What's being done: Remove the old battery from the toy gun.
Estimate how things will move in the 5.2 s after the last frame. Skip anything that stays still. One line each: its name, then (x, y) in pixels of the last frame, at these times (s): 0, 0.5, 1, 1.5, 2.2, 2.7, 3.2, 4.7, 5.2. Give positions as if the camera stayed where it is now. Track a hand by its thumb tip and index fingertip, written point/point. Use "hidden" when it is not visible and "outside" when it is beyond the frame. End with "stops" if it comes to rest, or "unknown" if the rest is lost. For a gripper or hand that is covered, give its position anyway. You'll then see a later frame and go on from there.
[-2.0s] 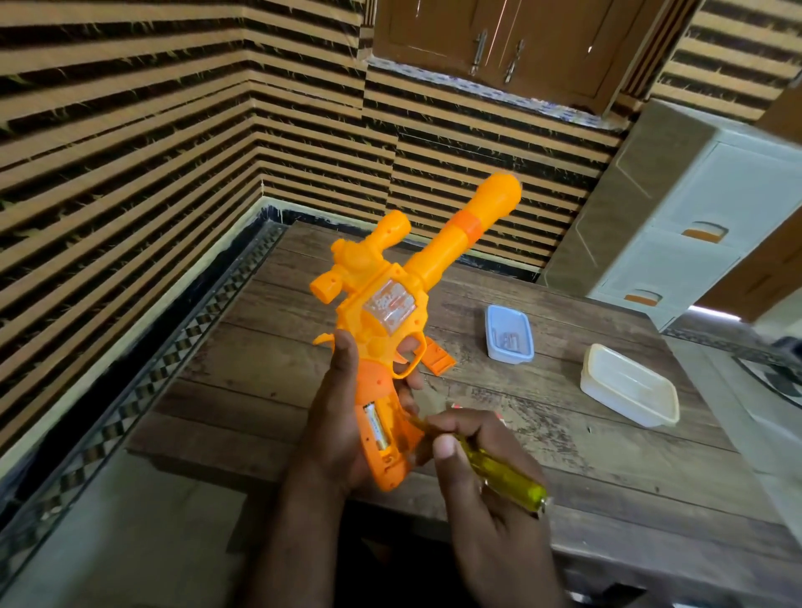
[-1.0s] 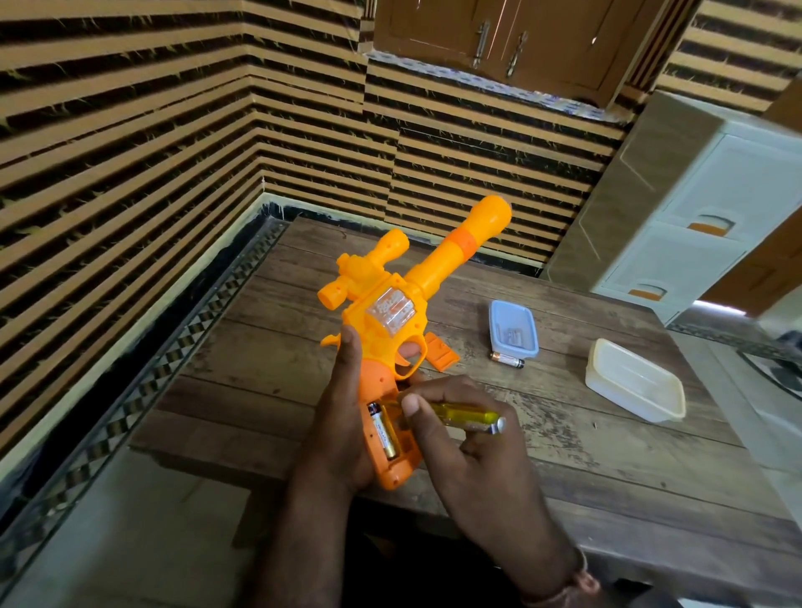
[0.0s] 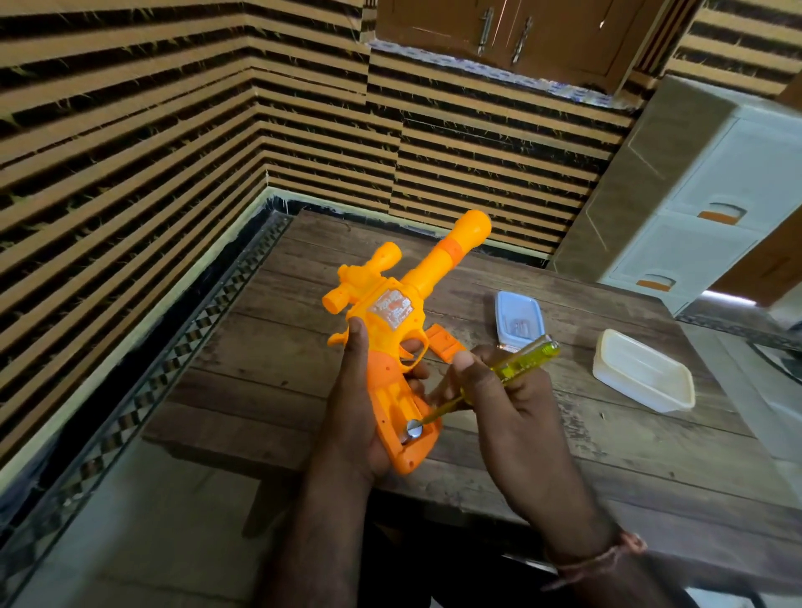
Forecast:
orange toy gun: (391, 316) (378, 316) (386, 317) (386, 306) (383, 315) (390, 314) (394, 316) (368, 314) (368, 313)
yellow screwdriver: (495, 374) (495, 365) (390, 398) (463, 382) (474, 385) (448, 390) (445, 344) (564, 393) (586, 386)
AA battery: (411, 431) (390, 411) (392, 413) (394, 416) (388, 416) (394, 420) (407, 430) (543, 405) (545, 411)
left hand: (353, 317)/(416, 336) (366, 318)/(416, 339) (372, 322)/(412, 351) (363, 325)/(428, 333) (349, 320)/(420, 341) (358, 325)/(434, 343) (359, 326)/(426, 332) (335, 324)/(404, 336) (336, 322)/(405, 336)
right hand: (455, 350)/(441, 393) (448, 359)/(434, 376) (381, 402)/(390, 392) (431, 372)/(423, 400) (435, 365)/(427, 402) (409, 382)/(399, 391) (418, 343)/(429, 392) (534, 402)/(555, 431) (567, 394)/(571, 407)

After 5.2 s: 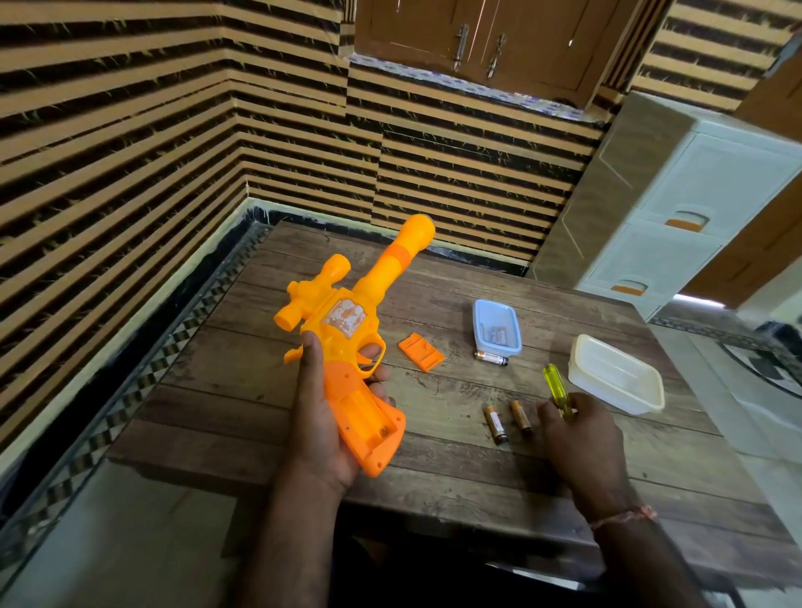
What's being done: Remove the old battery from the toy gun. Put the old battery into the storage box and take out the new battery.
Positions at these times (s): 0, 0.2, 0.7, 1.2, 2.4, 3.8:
orange toy gun: (343, 325) (333, 321) (292, 319) stops
yellow screwdriver: (558, 391) (521, 368) (361, 397) (337, 371) (406, 356) (406, 356)
left hand: (309, 334)/(380, 346) (310, 333)/(372, 341) (283, 324)/(338, 339) (215, 349)/(235, 345) (352, 339)/(364, 334) (432, 364)/(445, 378)
right hand: (541, 399)/(546, 412) (516, 386)/(512, 395) (333, 434)/(347, 364) (321, 409)/(339, 357) (461, 383)/(467, 358) (527, 380)/(534, 369)

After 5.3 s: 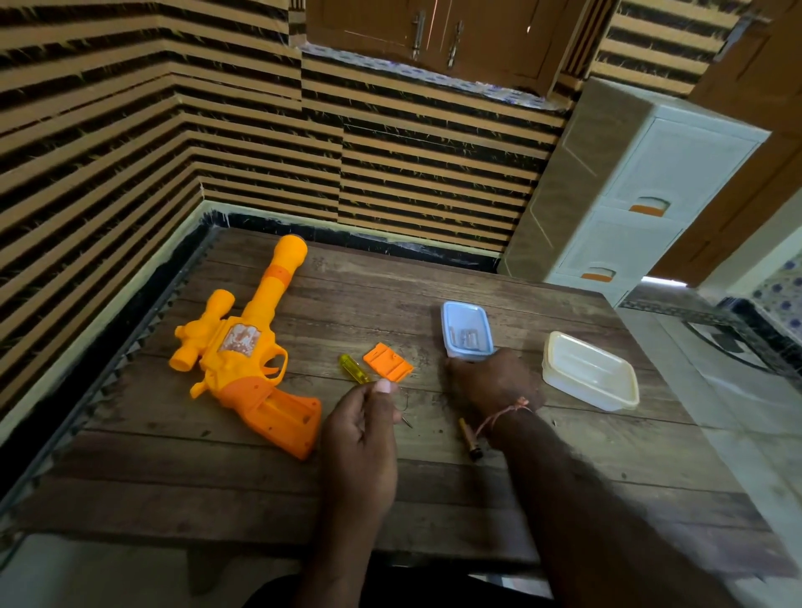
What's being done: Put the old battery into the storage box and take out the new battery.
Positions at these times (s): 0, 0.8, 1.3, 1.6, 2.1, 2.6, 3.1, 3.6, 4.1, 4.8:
AA battery: (470, 439) (470, 439) (481, 444) (488, 446) (486, 449) hidden hidden hidden hidden hidden
larger white plastic box: (590, 375) (590, 375) (590, 375) (590, 375) (590, 375) (590, 375) (590, 375) (582, 365) (473, 428) (523, 410)
translucent yellowish lid: (593, 367) (593, 367) (593, 367) (593, 367) (593, 367) (593, 367) (593, 367) (587, 357) (476, 421) (512, 400)
left hand: (377, 383)/(398, 401) (379, 378)/(401, 392) (372, 375)/(396, 386) (373, 381)/(395, 389) (372, 381)/(394, 392) (373, 376)/(396, 387) (376, 381)/(402, 387) (376, 381)/(400, 387) (483, 483)/(464, 379) (503, 435)/(495, 397)
right hand: (434, 353)/(477, 367) (496, 390)/(509, 411) (457, 413)/(467, 404) (497, 390)/(493, 396) (476, 410)/(507, 429) (574, 370)/(583, 364) (631, 331)/(624, 336) (584, 377)/(582, 363) (478, 469)/(470, 439) (519, 417)/(455, 415)

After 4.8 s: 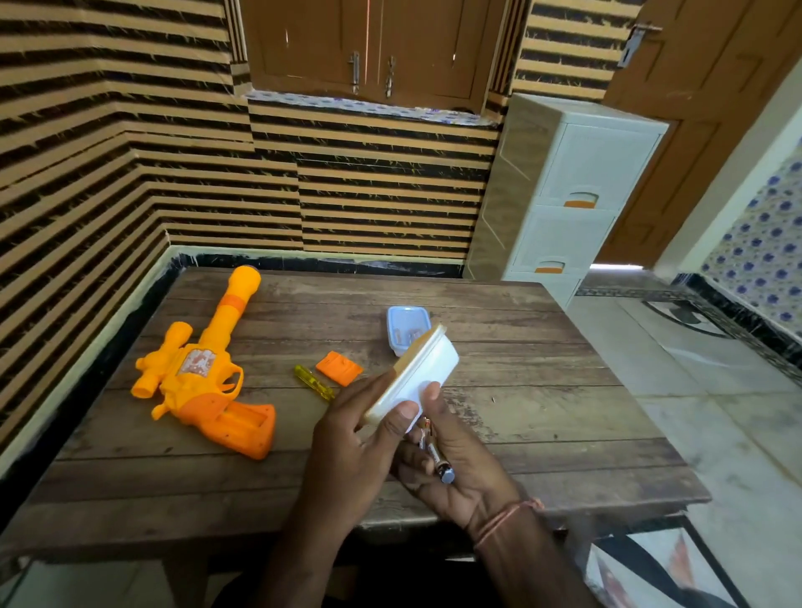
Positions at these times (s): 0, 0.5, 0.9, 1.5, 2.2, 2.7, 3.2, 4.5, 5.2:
larger white plastic box: (419, 379) (402, 389) (389, 400) (340, 375) (321, 401) (361, 386) (381, 378) (381, 402) (499, 342)
translucent yellowish lid: (403, 370) (385, 371) (322, 370) (283, 388) (316, 377) (315, 364) (373, 373) (381, 396) (501, 334)
left hand: (411, 403)/(406, 375) (385, 390)/(393, 385) (328, 374)/(341, 395) (340, 422)/(332, 380) (341, 400)/(359, 397) (346, 406)/(354, 387) (409, 434)/(385, 361) (349, 370)/(365, 409) (318, 376)/(339, 383)
right hand: (423, 387)/(386, 399) (404, 403)/(381, 406) (426, 423)/(383, 418) (415, 391)/(410, 406) (352, 361)/(359, 349) (405, 356)/(365, 372) (456, 340)/(382, 352) (421, 348)/(406, 400) (514, 335)/(528, 346)

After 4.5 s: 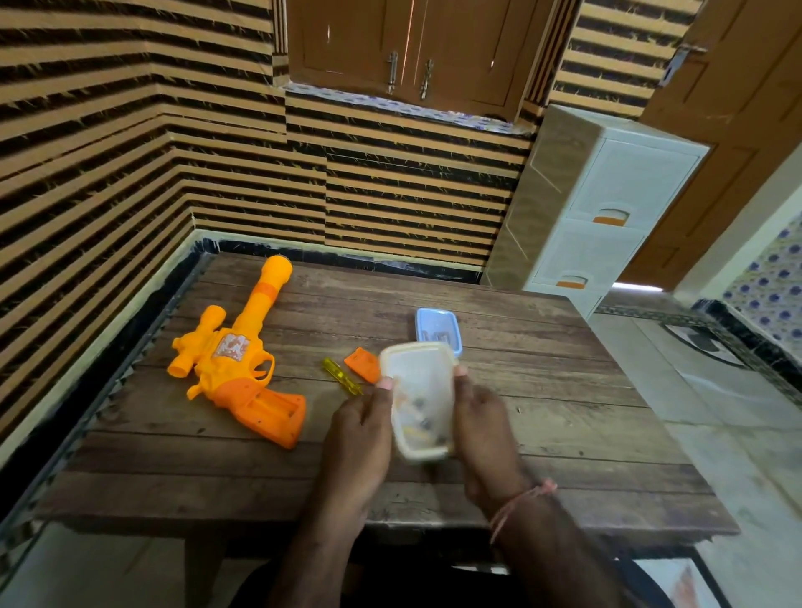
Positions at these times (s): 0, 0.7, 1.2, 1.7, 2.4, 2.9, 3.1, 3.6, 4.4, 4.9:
larger white plastic box: (421, 404) (529, 354) (536, 357) stops
translucent yellowish lid: (420, 397) (532, 346) (537, 350) stops
small white plastic box: (439, 333) (439, 333) (429, 326) (397, 427) (447, 466) (449, 473) (450, 472) (455, 474) (449, 443) (454, 443)
translucent blue lid: (439, 328) (439, 328) (433, 322) (395, 422) (441, 459) (446, 468) (447, 466) (449, 467) (444, 436) (449, 436)
set of three new batteries: hidden (437, 336) (419, 379) (395, 437) (434, 470) (439, 479) (440, 477) hidden hidden hidden
left hand: (389, 369)/(398, 409) (353, 372)/(374, 381) (360, 373)/(380, 379) (375, 387)/(383, 376) (420, 417)/(418, 397) (438, 436)/(421, 426) (440, 430)/(419, 419) (482, 427)/(453, 400) (453, 419)/(443, 408) (457, 421)/(445, 404)
right hand: (460, 353)/(437, 403) (544, 348)/(556, 360) (410, 344)/(440, 322) (365, 459)/(405, 389) (458, 419)/(406, 419) (449, 421)/(398, 429) (446, 422)/(399, 426) (439, 419)/(403, 415) (431, 424)/(400, 420) (432, 428)/(395, 420)

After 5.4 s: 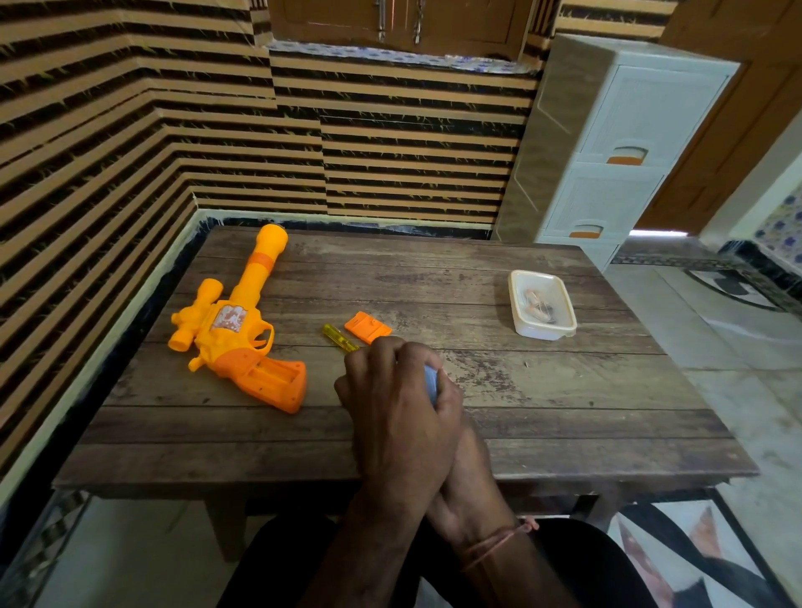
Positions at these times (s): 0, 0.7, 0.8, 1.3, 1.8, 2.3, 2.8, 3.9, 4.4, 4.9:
small white plastic box: (431, 389) (456, 392) (458, 387) (427, 401) (420, 384) (407, 385) (377, 360) (380, 375) (374, 362) (369, 355)
translucent blue lid: (431, 384) (386, 387) (368, 397) (382, 419) (392, 418) hidden hidden hidden hidden hidden
set of three new batteries: hidden (452, 409) (451, 404) (422, 417) (417, 404) (406, 403) hidden (379, 398) (368, 399) hidden
left hand: (446, 379)/(437, 368) (383, 326)/(349, 330) (363, 337)/(357, 344) (382, 356)/(426, 373) (383, 351)/(429, 358) (393, 355)/(428, 356) (366, 348)/(419, 354) (361, 343)/(409, 350) (359, 345)/(399, 350) (361, 349)/(394, 350)
right hand: (432, 385)/(398, 385) (493, 350)/(441, 354) (496, 349)/(447, 352) (428, 376)/(411, 385) (441, 361)/(414, 367) (426, 370)/(421, 338) (358, 383)/(373, 357) (348, 401)/(378, 383) (336, 406)/(374, 366) (339, 393)/(374, 381)

